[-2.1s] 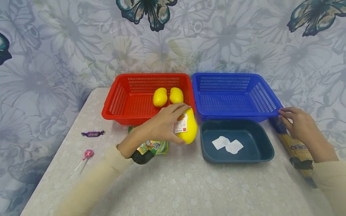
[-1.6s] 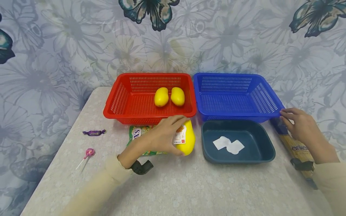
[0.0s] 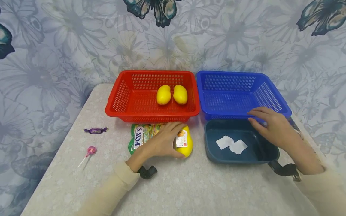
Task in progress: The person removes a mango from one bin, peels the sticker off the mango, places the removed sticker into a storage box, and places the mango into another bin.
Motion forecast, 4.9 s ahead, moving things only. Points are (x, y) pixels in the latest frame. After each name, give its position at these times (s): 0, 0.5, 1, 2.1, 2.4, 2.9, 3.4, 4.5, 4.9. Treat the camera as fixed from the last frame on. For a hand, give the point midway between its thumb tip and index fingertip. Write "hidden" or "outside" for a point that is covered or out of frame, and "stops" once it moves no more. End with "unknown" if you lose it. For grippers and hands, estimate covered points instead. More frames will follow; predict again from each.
white printed fruit sticker: (182, 139) (183, 138) (183, 139) (184, 139) (195, 131) (226, 128) (250, 136) (252, 150) hidden
right hand: (244, 118) (200, 132) (184, 134) (185, 133) (196, 127) (228, 126) (241, 131) (214, 118) (199, 116)

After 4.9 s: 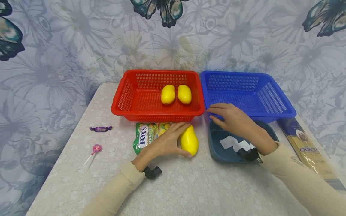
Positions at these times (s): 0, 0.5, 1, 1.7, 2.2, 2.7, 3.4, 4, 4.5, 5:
yellow mango: (189, 141) (189, 141) (185, 140) (179, 139) (166, 115) (154, 94) (150, 85) (152, 89) (154, 95) (156, 93)
right hand: (204, 115) (195, 115) stops

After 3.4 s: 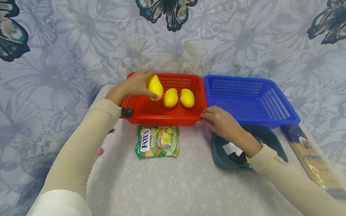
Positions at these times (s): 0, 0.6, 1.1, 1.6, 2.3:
yellow mango: (155, 88) (156, 92) (157, 98) stops
left hand: (153, 86) (155, 90) (156, 95) (157, 94) (155, 90)

